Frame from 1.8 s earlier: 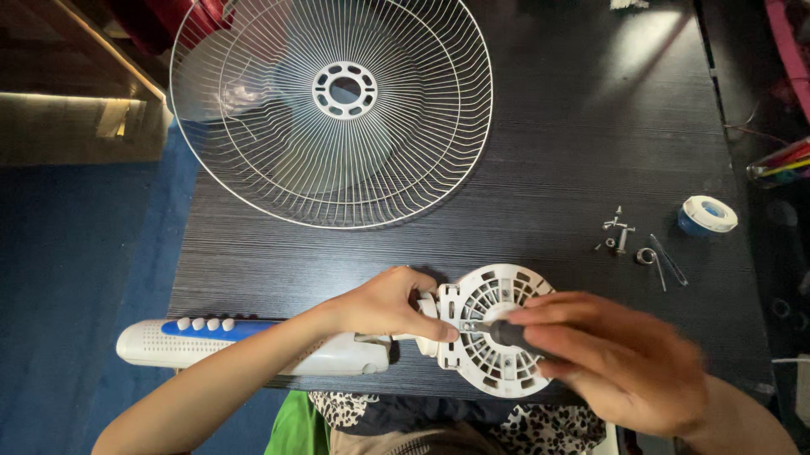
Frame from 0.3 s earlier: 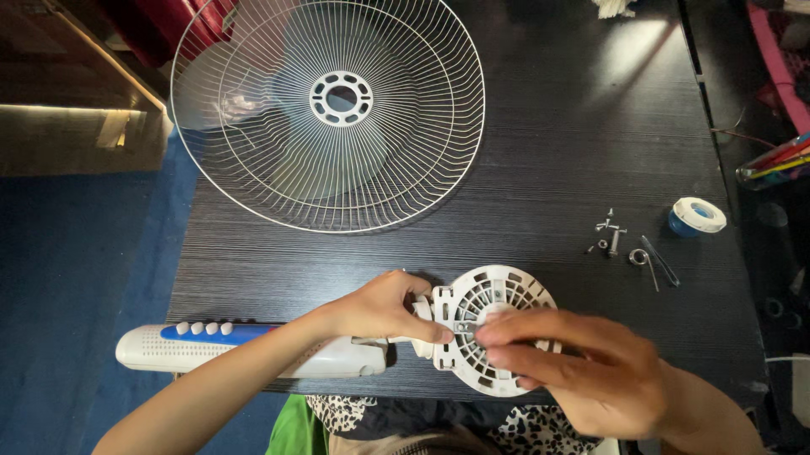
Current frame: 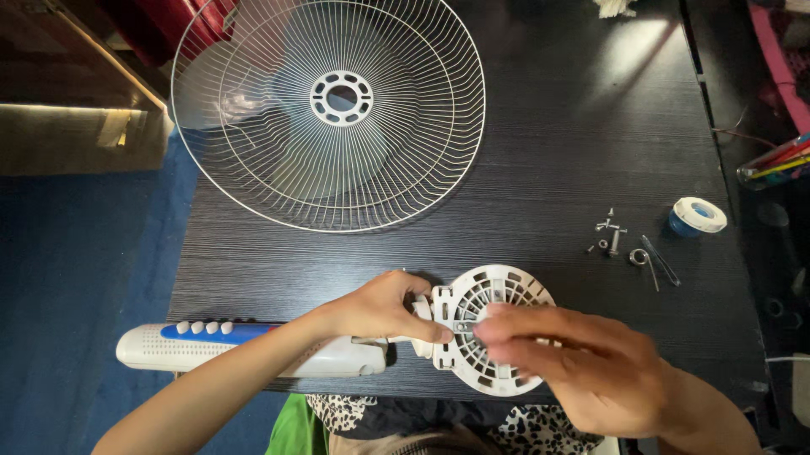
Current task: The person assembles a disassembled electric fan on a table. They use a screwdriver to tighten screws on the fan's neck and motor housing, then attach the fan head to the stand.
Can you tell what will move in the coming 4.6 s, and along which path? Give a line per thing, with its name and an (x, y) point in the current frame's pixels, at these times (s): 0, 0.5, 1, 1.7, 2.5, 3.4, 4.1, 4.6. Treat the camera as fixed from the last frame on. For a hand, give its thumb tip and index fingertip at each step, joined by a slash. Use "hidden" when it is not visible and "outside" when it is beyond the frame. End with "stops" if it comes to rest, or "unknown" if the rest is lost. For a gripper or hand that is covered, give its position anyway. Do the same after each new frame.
black-handled screwdriver: (496, 332) (500, 321) (504, 328) (507, 334) (642, 273) (574, 314) (653, 232) (646, 229)
white round fan motor housing: (496, 330) (497, 329) (498, 330) (496, 327) (505, 335) (511, 335) (517, 330) (520, 330)
white fan stand with blue button panel: (249, 350) (249, 350) (249, 350) (249, 350) (249, 350) (249, 350) (266, 350) (264, 348)
left hand: (443, 339)/(432, 325) (443, 337)/(430, 326) (444, 338)/(432, 325) (444, 334)/(432, 323) (453, 338)/(444, 278) (461, 342)/(455, 304) (459, 329)/(456, 291) (460, 318)/(464, 284)
right hand: (513, 372)/(498, 348) (513, 347)/(515, 301) (503, 355)/(532, 311) (495, 351)/(528, 308) (625, 280)/(632, 253) (551, 322)/(542, 306) (633, 229)/(631, 222) (628, 224)/(631, 218)

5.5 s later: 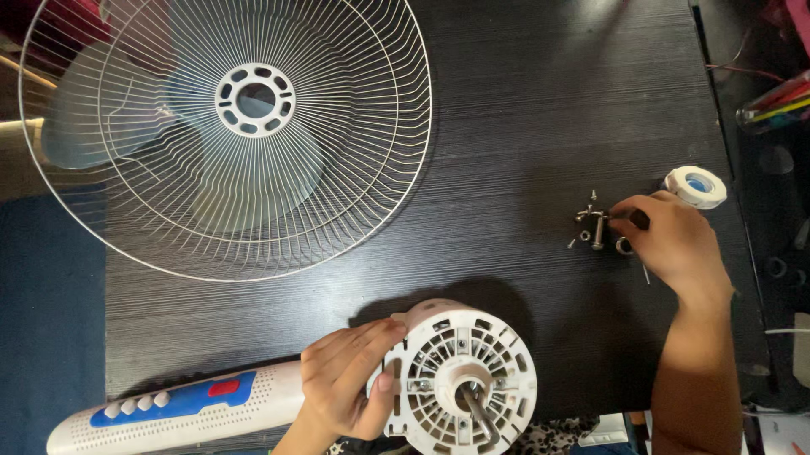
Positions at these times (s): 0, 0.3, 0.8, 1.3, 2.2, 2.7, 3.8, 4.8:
black-handled screwdriver: (637, 219) (652, 228) (580, 292) (592, 307) (506, 352) (497, 351) (506, 334) (481, 398)
white round fan motor housing: (458, 378) (458, 377) (457, 378) (454, 378) (451, 388) (451, 387) (445, 403) (448, 410)
small silver screw: (607, 216) (584, 238) (535, 283) (466, 347) (447, 352) (446, 352) hidden hidden
left hand: (385, 363)/(396, 326) (384, 364)/(393, 327) (392, 375)/(396, 330) (388, 372)/(395, 327) (382, 359)/(390, 325) (383, 358)/(391, 327) (477, 402)/(466, 328) (479, 387)/(474, 348)
right hand: (614, 223)/(618, 215) (629, 230)/(630, 219) (483, 361)/(482, 334) (490, 380)/(479, 351) (618, 340)/(604, 374) (594, 345)/(589, 377) (455, 358)/(514, 324) (456, 448)/(501, 379)

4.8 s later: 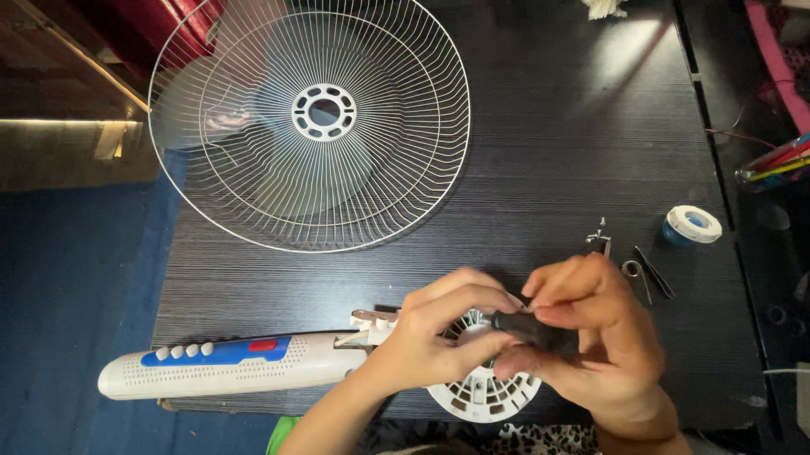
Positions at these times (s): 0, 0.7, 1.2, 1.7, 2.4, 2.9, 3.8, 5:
black-handled screwdriver: (521, 327) (518, 320) (509, 321) (609, 301) (625, 261) (629, 267) (632, 294) (646, 404)
white round fan motor housing: (483, 359) (481, 356) (480, 357) (476, 358) (475, 345) (469, 356) (465, 365) (455, 365)
white fan stand with blue button panel: (242, 364) (242, 364) (242, 364) (242, 364) (242, 357) (241, 343) (242, 346) (231, 350)
small silver screw: hidden hidden hidden hidden (480, 310) (486, 327) (486, 337) hidden
small silver screw: (602, 221) (602, 221) (602, 221) (602, 221) (602, 221) (602, 221) (581, 276) hidden
left hand: (512, 341)/(509, 307) (510, 353)/(510, 306) (513, 347)/(511, 307) (507, 330)/(514, 277) (417, 304)/(425, 286) (431, 303)/(438, 290) (437, 299)/(443, 298) (433, 335)/(435, 298)
right hand: (497, 370)/(539, 310) (498, 350)/(531, 321) (525, 316)/(536, 301) (573, 289)/(588, 265) (607, 253)/(608, 243) (614, 256)/(619, 241) (584, 282)/(583, 279) (593, 394)/(604, 397)

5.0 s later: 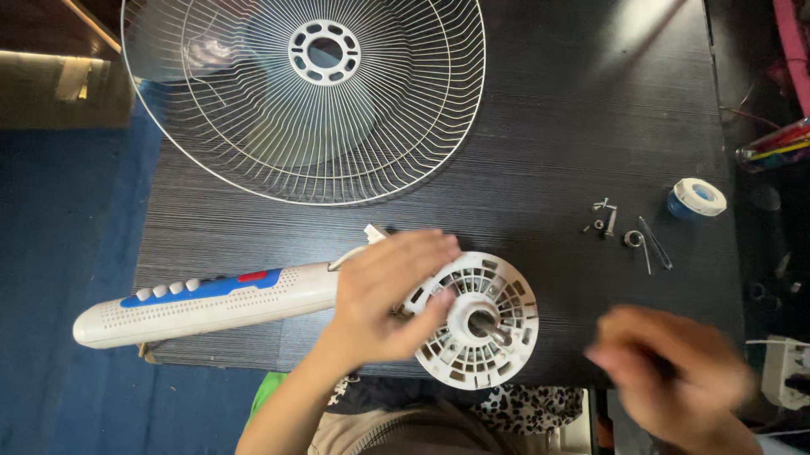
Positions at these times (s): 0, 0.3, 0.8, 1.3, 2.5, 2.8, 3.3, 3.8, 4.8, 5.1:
black-handled screwdriver: (658, 364) (562, 372) (554, 366) (559, 371) (543, 368) (549, 365) (545, 364) (551, 376) (563, 379) (549, 370)
left hand: (450, 290)/(454, 252) (478, 357)/(494, 285) (478, 349)/(495, 294) (488, 367)/(502, 301) (515, 392)/(529, 344) (517, 374)/(534, 347) (520, 385)/(535, 349) (516, 391)/(531, 345) (519, 390)/(535, 348) (511, 364)/(536, 340)
right hand: (604, 354)/(614, 358) (694, 408)/(650, 432) (682, 404)/(632, 427) (531, 383)/(570, 350) (520, 400)/(574, 360) (545, 380)/(588, 362) (535, 385)/(593, 354) (532, 395)/(573, 356) (542, 396)/(601, 381) (538, 386)/(582, 379)

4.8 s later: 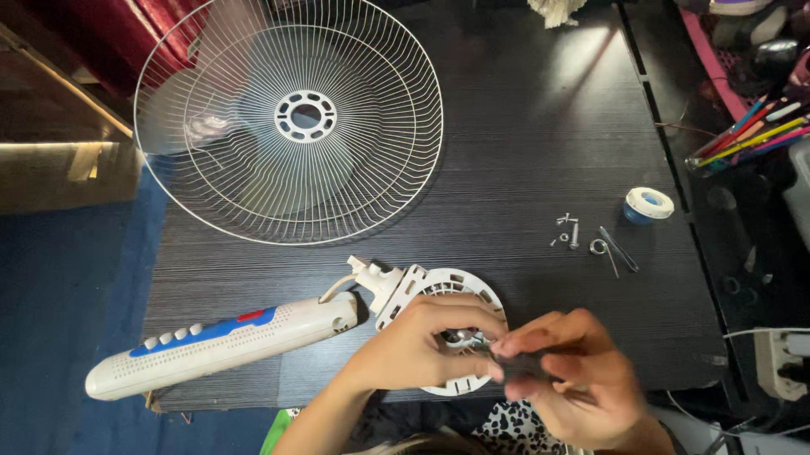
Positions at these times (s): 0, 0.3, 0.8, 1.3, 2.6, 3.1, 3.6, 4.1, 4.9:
black-handled screwdriver: (520, 363) (509, 358) (499, 308) (520, 316) (596, 249) (506, 332) (508, 328) (510, 324) (498, 303)
white round fan motor housing: (447, 327) (444, 326) (449, 306) (447, 293) (458, 270) (461, 277) (456, 279) (458, 280) (457, 286)
small silver screw: (567, 215) (567, 215) (567, 215) (567, 215) (561, 236) (517, 271) (464, 314) (466, 312) hidden
left hand: (491, 385)/(500, 344) (483, 362)/(501, 338) (485, 327)/(494, 294) (505, 355)/(497, 290) (478, 277)/(479, 243) (457, 252)/(455, 233) (457, 252)/(454, 237) stops
right hand: (509, 385)/(544, 354) (506, 378)/(531, 356) (504, 314)/(497, 289) (503, 328)/(523, 295) (563, 245)/(568, 235) (473, 325)/(470, 316) (471, 321)/(473, 305) (612, 327)/(590, 364) (506, 313)/(488, 295)

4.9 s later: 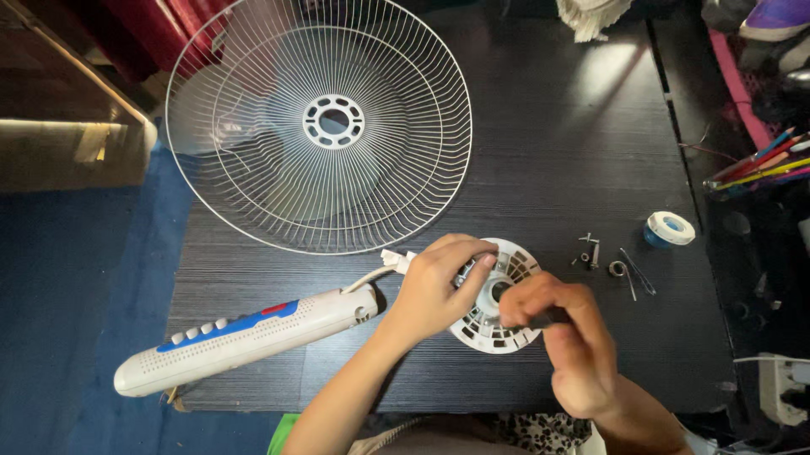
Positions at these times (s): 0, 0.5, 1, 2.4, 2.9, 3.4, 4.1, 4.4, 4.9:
black-handled screwdriver: (542, 317) (532, 317) (537, 327) (534, 332) (520, 335) (519, 332) (538, 310) (597, 295) (651, 295)
left hand: (491, 262)/(492, 250) (517, 334)/(514, 308) (510, 340)/(523, 314) (515, 346)/(522, 316) (501, 332)/(511, 313) (478, 253)/(484, 236) (482, 250)/(477, 238) (476, 247)/(470, 237) (448, 264)/(451, 249)
right hand: (552, 329)/(530, 308) (486, 333)/(537, 280) (502, 359)/(527, 299) (524, 354)/(539, 326) (534, 346)/(529, 335) (539, 333)/(544, 320) (570, 294)/(585, 272) (648, 287)/(657, 267) (657, 238)/(649, 223)

